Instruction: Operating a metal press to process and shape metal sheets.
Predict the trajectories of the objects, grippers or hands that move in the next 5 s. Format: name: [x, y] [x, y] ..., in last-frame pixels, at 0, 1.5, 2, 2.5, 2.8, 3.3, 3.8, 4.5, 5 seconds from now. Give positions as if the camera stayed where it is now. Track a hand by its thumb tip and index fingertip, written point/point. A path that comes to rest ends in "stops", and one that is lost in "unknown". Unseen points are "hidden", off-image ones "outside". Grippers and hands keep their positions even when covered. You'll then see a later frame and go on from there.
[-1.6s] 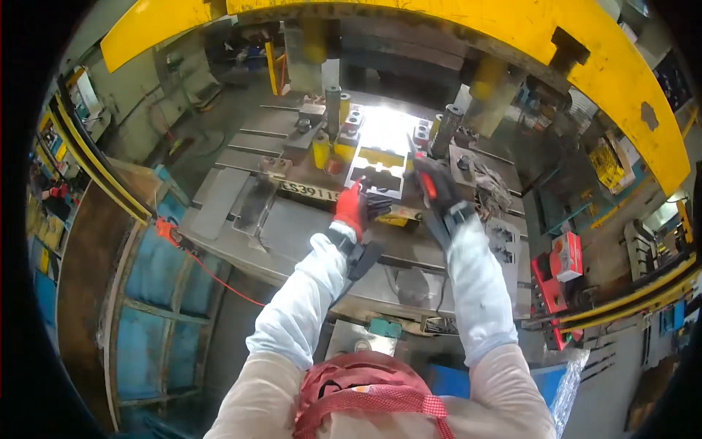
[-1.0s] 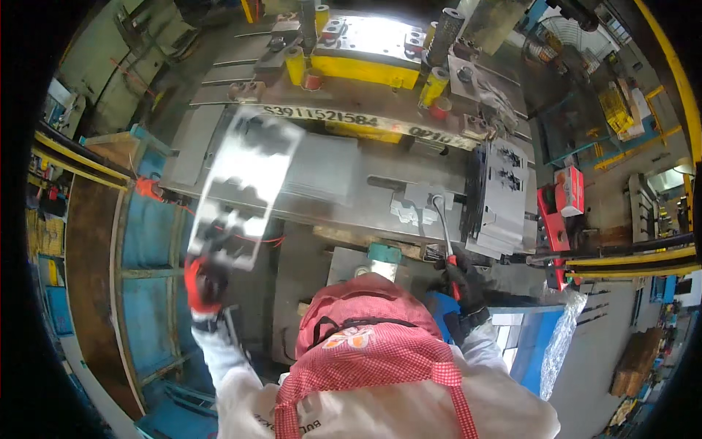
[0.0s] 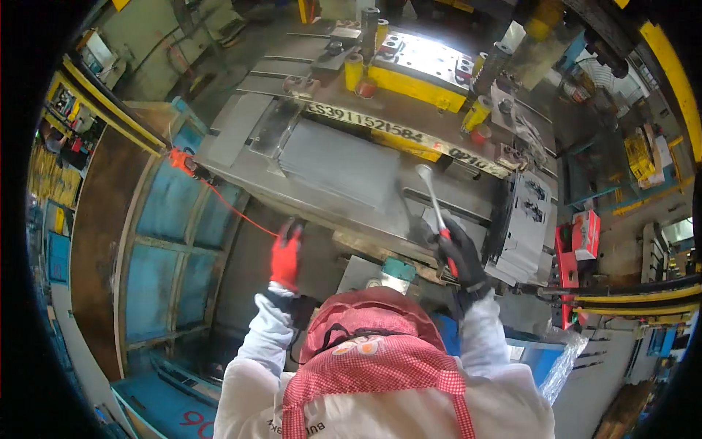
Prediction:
red-handled magnetic pickup tool: [440, 219] [461, 173] [460, 170] [458, 172] [481, 243] [473, 285] [473, 287] stops
rectangular metal sheet: [340, 164] [429, 77] [429, 79] [429, 77] [424, 81] [419, 77] [424, 78] [419, 76] [419, 76]
left hand: [297, 230]/[295, 220] [400, 103]/[400, 99] [403, 104]/[417, 111] [411, 104]/[430, 111] [401, 103]/[418, 105] [399, 99]/[413, 99] [403, 99]/[415, 104] [396, 98]/[410, 103] [423, 116]/[428, 109]
right hand: [443, 240]/[441, 220] [470, 190]/[459, 184] [471, 185]/[460, 177] [465, 191]/[457, 185] [476, 263]/[473, 253] [472, 294]/[466, 291] [475, 292]/[467, 294] stops

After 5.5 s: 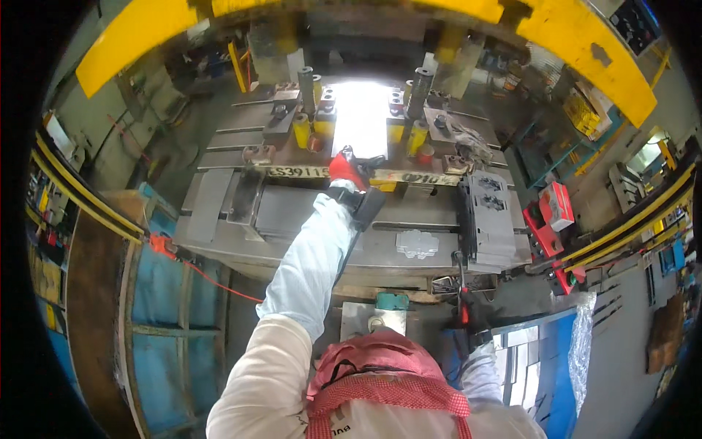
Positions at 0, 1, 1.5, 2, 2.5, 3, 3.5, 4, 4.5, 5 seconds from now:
red-handled magnetic pickup tool: [462, 288] [425, 154] [444, 278] [455, 283] [463, 286] [463, 284] [463, 283] [462, 284] [462, 283] [464, 245]
rectangular metal sheet: [361, 120] [363, 127] [371, 113] [371, 102] stops
small stamped metal plate: hidden [389, 101] [419, 244] stops
left hand: [346, 145]/[359, 145] [341, 156]/[352, 154] [353, 142]/[365, 142] [355, 123]/[365, 124] [245, 232]/[239, 226] [263, 268]/[255, 250] stops
right hand: [463, 296]/[457, 297] [425, 178]/[423, 161] [443, 296]/[443, 284] [454, 305]/[451, 300] [464, 294]/[460, 293] [465, 286]/[463, 295] [463, 287]/[455, 293] [462, 288]/[460, 296] [462, 287]/[457, 295] [457, 278]/[466, 260]

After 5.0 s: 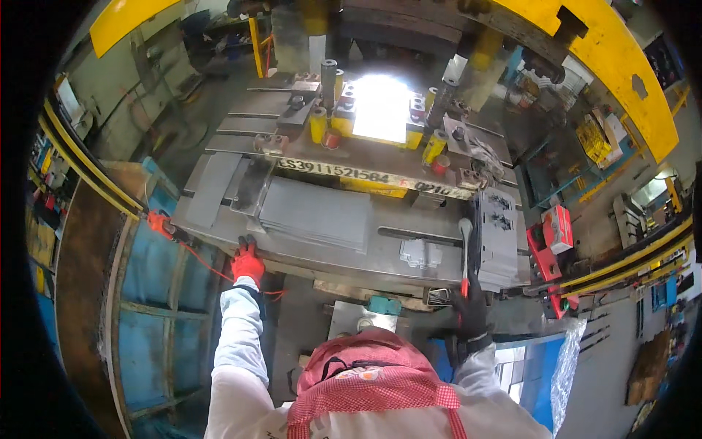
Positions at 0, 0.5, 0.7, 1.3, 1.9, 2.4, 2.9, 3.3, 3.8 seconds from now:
red-handled magnetic pickup tool: [465, 259] [436, 122] [445, 177] [469, 262] [425, 226] [417, 143] [440, 185] [458, 297] [455, 297]
rectangular metal sheet: [382, 109] [382, 109] [382, 109] [377, 106] [388, 184] [385, 120] stops
small stamped metal plate: hidden hidden [412, 121] [420, 254] stops
left hand: [259, 260]/[252, 242] [277, 230]/[252, 211] [333, 201]/[328, 177] [336, 140]/[335, 128] [341, 108]/[349, 107] [363, 152]/[373, 147] [363, 152]/[374, 148] [359, 147]/[376, 147] [362, 145]/[377, 146]
right hand: [455, 291]/[466, 273] [431, 126]/[426, 122] [447, 200]/[441, 186] [465, 291]/[468, 267] [434, 259]/[425, 228] [420, 149]/[410, 149] [439, 207]/[443, 183] [457, 307]/[453, 307] [455, 301]/[453, 301]

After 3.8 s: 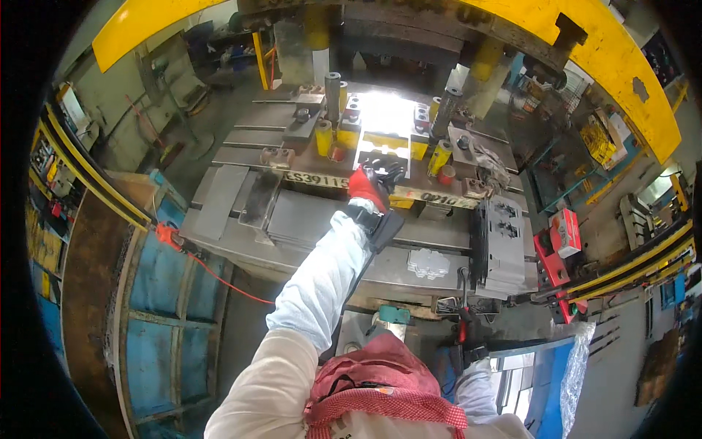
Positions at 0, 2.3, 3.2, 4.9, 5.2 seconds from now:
red-handled magnetic pickup tool: [463, 306] [409, 128] [450, 296] [437, 212] [433, 211]
rectangular metal sheet: [385, 135] [369, 138] [90, 299] hidden hidden
rectangular metal sheet: [308, 221] [308, 221] [308, 221] [400, 131] [388, 134]
left hand: [367, 157]/[381, 158] [364, 167]/[363, 158] [110, 300]/[112, 296] [363, 150]/[371, 150] [362, 160]/[373, 160]
right hand: [463, 310]/[461, 309] [416, 146]/[413, 138] [452, 309]/[450, 306] [442, 228]/[433, 220] [441, 225]/[431, 219]

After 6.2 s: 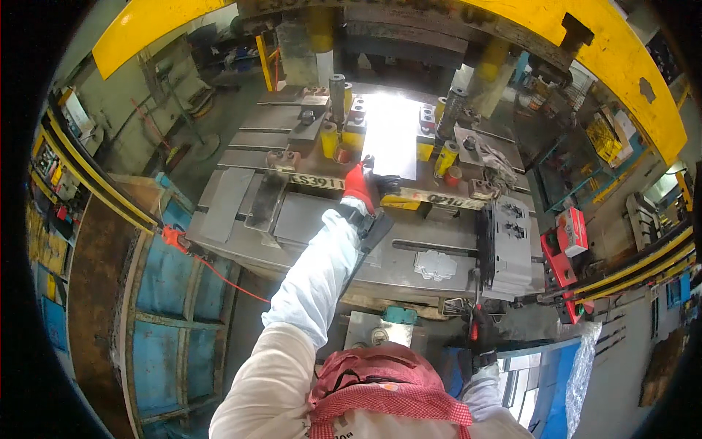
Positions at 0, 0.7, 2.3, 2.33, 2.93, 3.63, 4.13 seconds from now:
red-handled magnetic pickup tool: [476, 305] [474, 311] [477, 307] [480, 303] [429, 135] [456, 298] [473, 315]
rectangular metal sheet: [392, 137] [395, 136] [393, 136] [393, 136] [395, 138] [391, 138] [390, 123]
left hand: [370, 155]/[385, 157] [374, 153]/[389, 155] [370, 155]/[383, 153] [371, 156]/[383, 153] [372, 161]/[384, 166] [370, 160]/[380, 164] [368, 139]/[377, 140]
right hand: [476, 311]/[475, 306] [474, 313]/[470, 315] [472, 319]/[478, 304] [474, 318]/[483, 301] [423, 137]/[420, 140] [454, 313]/[453, 304] [468, 332]/[468, 328]

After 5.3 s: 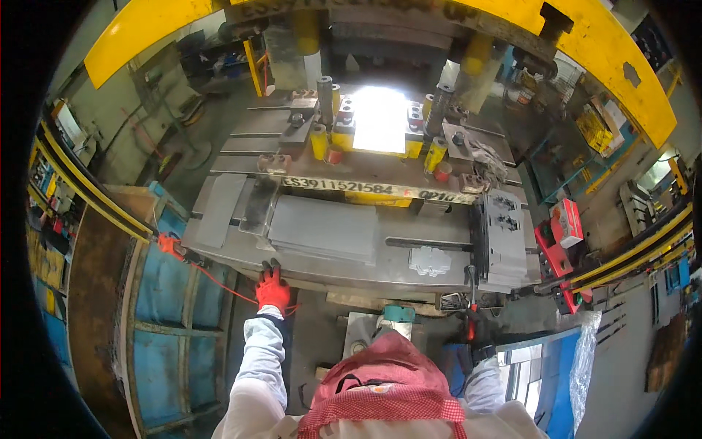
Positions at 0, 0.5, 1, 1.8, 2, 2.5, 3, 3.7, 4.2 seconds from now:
red-handled magnetic pickup tool: [473, 303] [472, 303] [471, 303] [470, 303] [485, 293] [419, 138] [465, 268] [438, 244] [426, 220]
rectangular metal sheet: [380, 120] [380, 120] [380, 120] [380, 120] [380, 120] [380, 120] [381, 123] [354, 221] [377, 200]
left hand: [283, 284]/[276, 265] [283, 281]/[277, 265] [283, 280]/[275, 263] [282, 279]/[275, 262] [285, 281]/[276, 261] [280, 280]/[265, 266] [382, 169]/[385, 157] [326, 168]/[331, 157] [334, 121]/[341, 116]
right hand: [471, 311]/[465, 313] [469, 311]/[468, 312] [469, 309]/[464, 312] [464, 314]/[463, 312] [476, 309]/[488, 290] [414, 139]/[409, 141] [464, 290]/[464, 267] [460, 275]/[452, 238] [435, 242]/[425, 217]

